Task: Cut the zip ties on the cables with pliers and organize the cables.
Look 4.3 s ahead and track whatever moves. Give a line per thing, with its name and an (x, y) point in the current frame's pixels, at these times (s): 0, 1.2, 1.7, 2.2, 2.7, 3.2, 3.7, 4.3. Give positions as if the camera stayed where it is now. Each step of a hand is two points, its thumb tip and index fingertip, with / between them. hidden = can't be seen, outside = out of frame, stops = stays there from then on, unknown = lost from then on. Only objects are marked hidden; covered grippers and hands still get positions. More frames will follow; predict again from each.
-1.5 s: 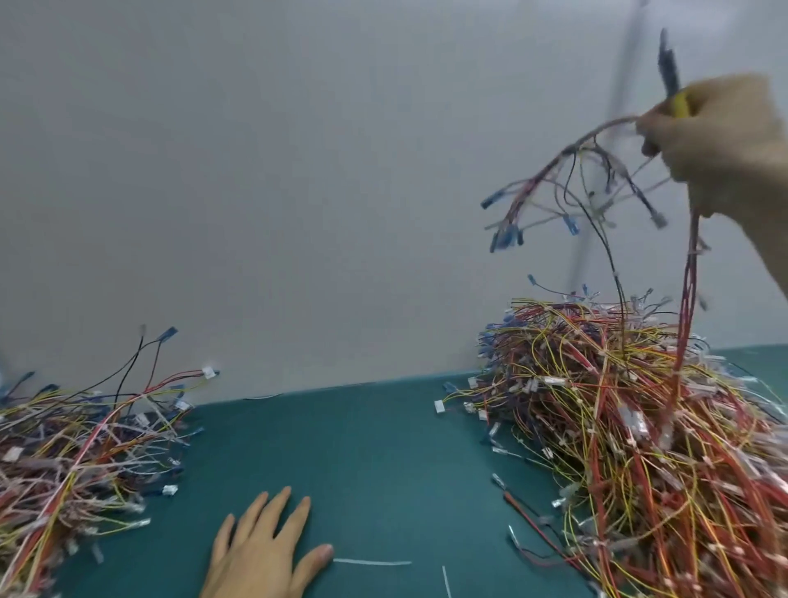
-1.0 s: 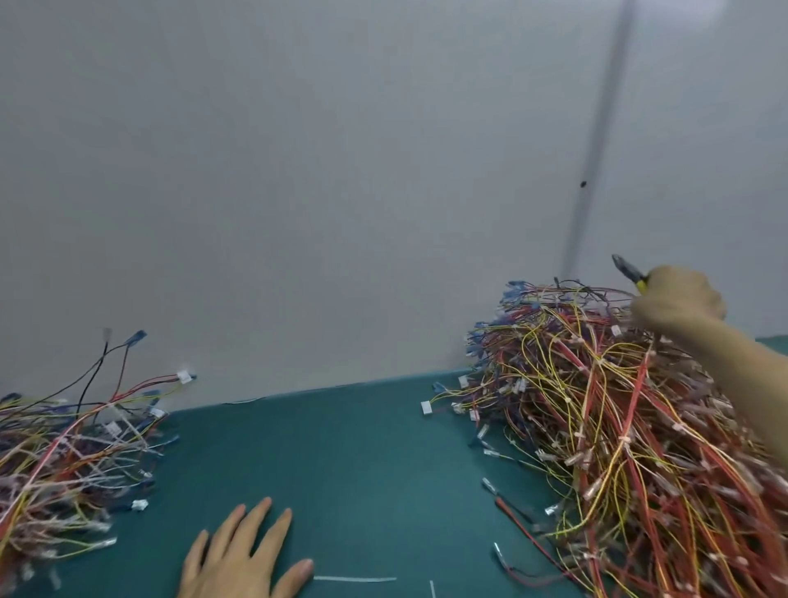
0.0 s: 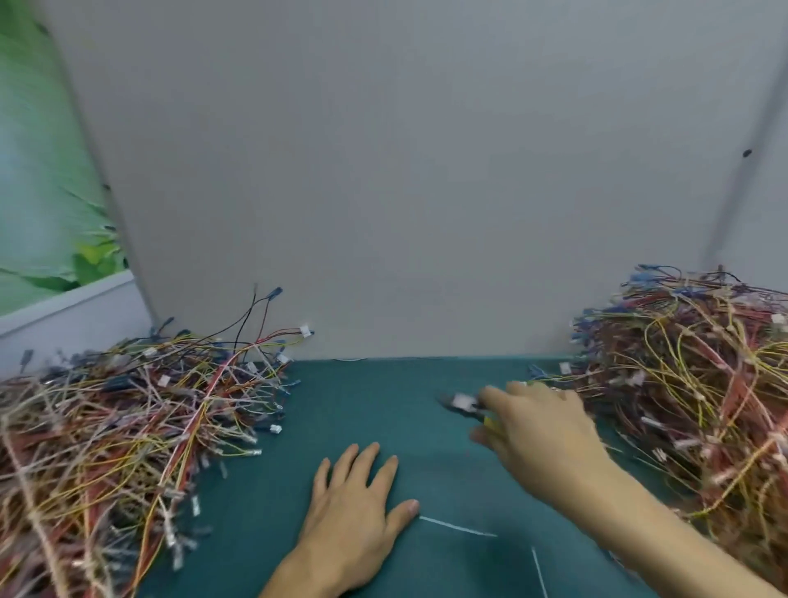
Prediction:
yellow-handled cutting pliers: (485, 417) (456, 494) (456, 494) (456, 493) (497, 440) (572, 399) (496, 437) (482, 456)
multicolored wire harness with zip ties: (197, 417) (204, 400) (212, 393) (245, 341) (419, 297) (387, 450) (386, 451) (412, 485)
left hand: (413, 496)/(393, 445) (287, 358)/(281, 346) (241, 350)/(246, 345) (304, 247)/(310, 267) (469, 199)/(478, 221) (480, 418)/(480, 395) (305, 447)/(304, 469) (335, 387)/(355, 398)
right hand: (466, 421)/(481, 401) (440, 494)/(457, 482) (441, 496)/(458, 484) (440, 491)/(457, 481) (486, 454)/(491, 457) (530, 393)/(537, 385) (487, 441)/(495, 452) (482, 459)/(484, 459)

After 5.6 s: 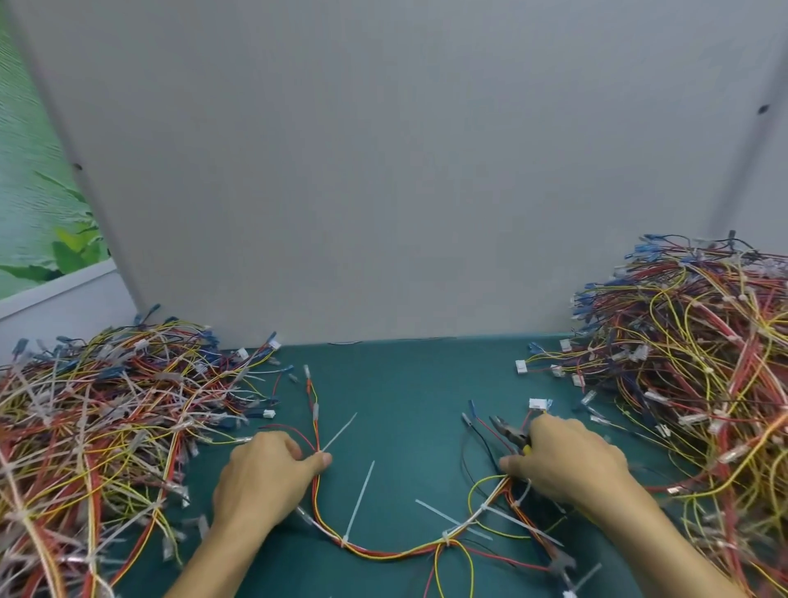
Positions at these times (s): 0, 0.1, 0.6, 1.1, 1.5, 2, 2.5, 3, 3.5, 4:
yellow-handled cutting pliers: (520, 441) (519, 441) (528, 422) (546, 394) (544, 395) (545, 402) (509, 435) (552, 365) (542, 376) (525, 433)
multicolored wire harness with zip ties: (425, 546) (424, 548) (423, 538) (423, 517) (423, 515) (432, 535) (436, 547) (433, 500) (437, 513) (432, 525)
left hand: (330, 445)/(298, 466) (326, 451)/(302, 469) (321, 437)/(327, 422) (318, 425)/(320, 409) (314, 424)/(316, 407) (321, 448)/(320, 438) (416, 462)/(418, 459) (438, 434)/(454, 442) (429, 398)/(423, 390) (398, 406)/(388, 407)
right hand: (495, 450)/(528, 442) (490, 450)/(530, 443) (515, 450)/(521, 445) (508, 424)/(526, 410) (506, 427)/(525, 411) (521, 415)/(534, 416) (516, 449)/(511, 439) (502, 371)/(523, 371) (527, 389)/(528, 388) (527, 449)/(535, 443)

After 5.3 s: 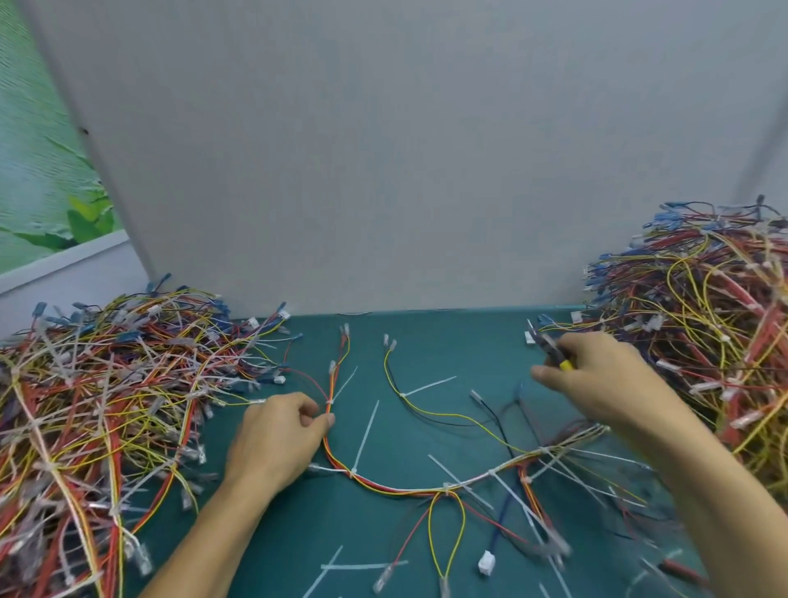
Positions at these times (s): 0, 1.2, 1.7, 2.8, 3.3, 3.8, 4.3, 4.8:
yellow-handled cutting pliers: (560, 360) (519, 416) (523, 408) (530, 421) (554, 428) (535, 450) stops
multicolored wire harness with zip ties: (437, 491) (395, 493) (400, 502) (391, 500) stops
white zip tie tails: hidden hidden hidden hidden (471, 421) (473, 425) (476, 432) (479, 436)
left hand: (335, 409)/(325, 411) (301, 415)/(299, 401) (324, 404)/(323, 394) (516, 471)/(507, 455) (480, 439)/(481, 440) (477, 435)/(477, 437) (477, 436)/(483, 442) (479, 434)/(484, 443)
right hand: (527, 366)/(554, 376) (520, 440)/(528, 434) (513, 447)/(526, 423) (531, 429)/(523, 419) (569, 434)/(588, 441) (558, 445)/(545, 441) (553, 437)/(538, 436) (562, 451)/(555, 451)

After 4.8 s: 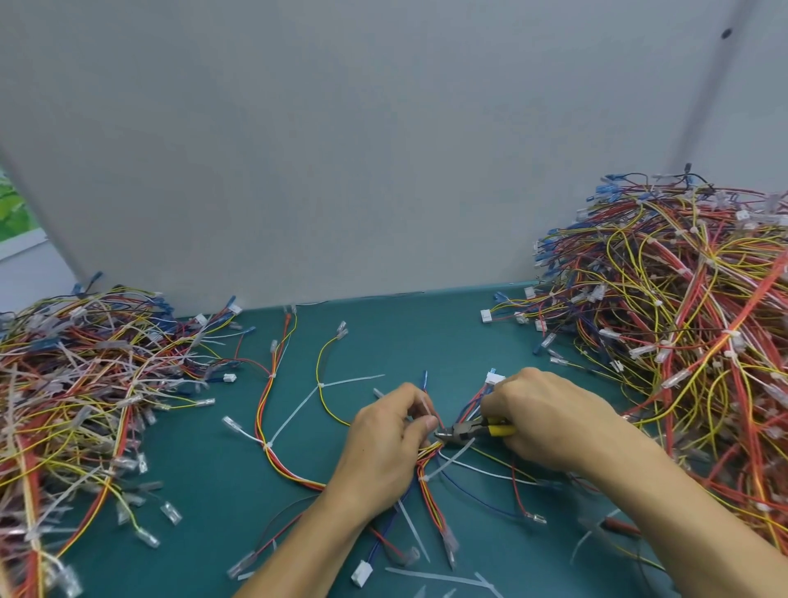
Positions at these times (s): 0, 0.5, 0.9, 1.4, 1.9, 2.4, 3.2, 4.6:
yellow-handled cutting pliers: (485, 430) (485, 432) (484, 406) (474, 407) (483, 415) (482, 457) (475, 463) (484, 424)
multicolored wire harness with zip ties: (326, 488) (326, 489) (403, 466) (403, 466) (423, 459) (398, 465) (397, 464) (363, 482)
white zip tie tails: (430, 417) (429, 418) (401, 385) (401, 431) (401, 423) (400, 415) (399, 412) (352, 375)
left hand: (431, 414)/(435, 423) (430, 412)/(433, 421) (402, 398)/(412, 395) (422, 454)/(419, 437) (430, 455)/(432, 462) (426, 443)/(411, 452) (426, 440)/(407, 450) (360, 385)/(370, 406)
right hand: (512, 423)/(505, 425) (512, 423)/(504, 424) (508, 428)/(495, 402) (484, 430)/(472, 405) (497, 439)/(491, 423) (505, 474)/(505, 463) (492, 482)/(497, 487) (501, 438)/(519, 427)

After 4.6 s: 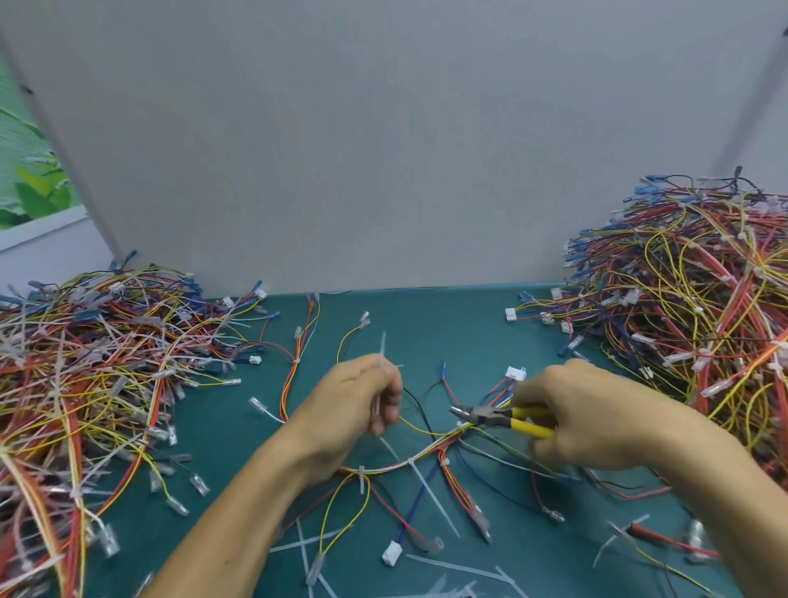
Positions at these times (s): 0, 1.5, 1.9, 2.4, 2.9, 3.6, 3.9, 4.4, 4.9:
yellow-handled cutting pliers: (511, 420) (462, 444) (461, 445) (455, 427) (468, 433) (456, 450) (451, 455) (450, 460) (449, 463)
multicolored wire harness with zip ties: (388, 469) (383, 468) (384, 469) (378, 469) (404, 457) (401, 459) (399, 458) (396, 460) (394, 464)
white zip tie tails: (380, 364) (395, 410) (395, 411) (358, 379) (376, 394) (401, 414) (400, 415) (400, 415) (281, 337)
left hand: (388, 374)/(398, 395) (408, 426)/(399, 438) (408, 427)/(398, 438) (369, 383)/(367, 401) (390, 479)/(389, 444) (405, 425)/(395, 436) (403, 426)/(393, 441) (404, 425)/(391, 441) (294, 353)/(297, 358)
right hand: (527, 436)/(547, 426) (480, 432)/(454, 423) (474, 431)/(460, 429) (463, 424)/(459, 416) (467, 453)/(467, 431) (476, 447)/(472, 438) (468, 449)/(467, 445) (477, 452)/(477, 454) (473, 455)/(468, 450)

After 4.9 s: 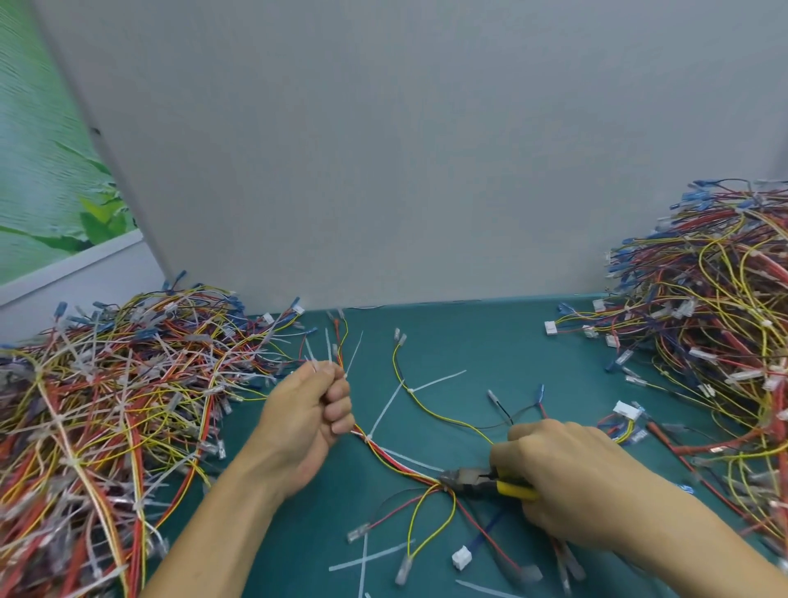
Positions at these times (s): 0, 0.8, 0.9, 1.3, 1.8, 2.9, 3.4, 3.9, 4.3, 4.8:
yellow-handled cutting pliers: (495, 485) (498, 481) (482, 488) (441, 490) (428, 489) (415, 489) (427, 531) (447, 470) (403, 482) (379, 468)
multicolored wire harness with zip ties: (437, 485) (471, 534) (472, 534) (435, 522) (432, 519) (417, 517) (404, 540) (404, 540) (462, 587) (452, 585)
white zip tie tails: (323, 354) (391, 423) (386, 420) (379, 419) (378, 419) (386, 420) (293, 358) (322, 388) (333, 421) (337, 411)
left hand: (335, 370)/(338, 375) (401, 449)/(395, 453) (396, 450)/(391, 455) (390, 449)/(385, 453) (391, 447)/(384, 453) (400, 439)/(374, 457) (309, 369)/(319, 377) (327, 440)/(340, 414) (344, 448)/(340, 454) (352, 418)/(343, 443)
right hand: (521, 477)/(514, 472) (487, 484)/(507, 477) (472, 492)/(498, 490) (431, 492)/(453, 483) (420, 491)/(441, 489) (410, 502)/(429, 476) (452, 503)/(439, 496) (434, 481)/(457, 465) (395, 490)/(415, 480) (387, 470)/(392, 460)

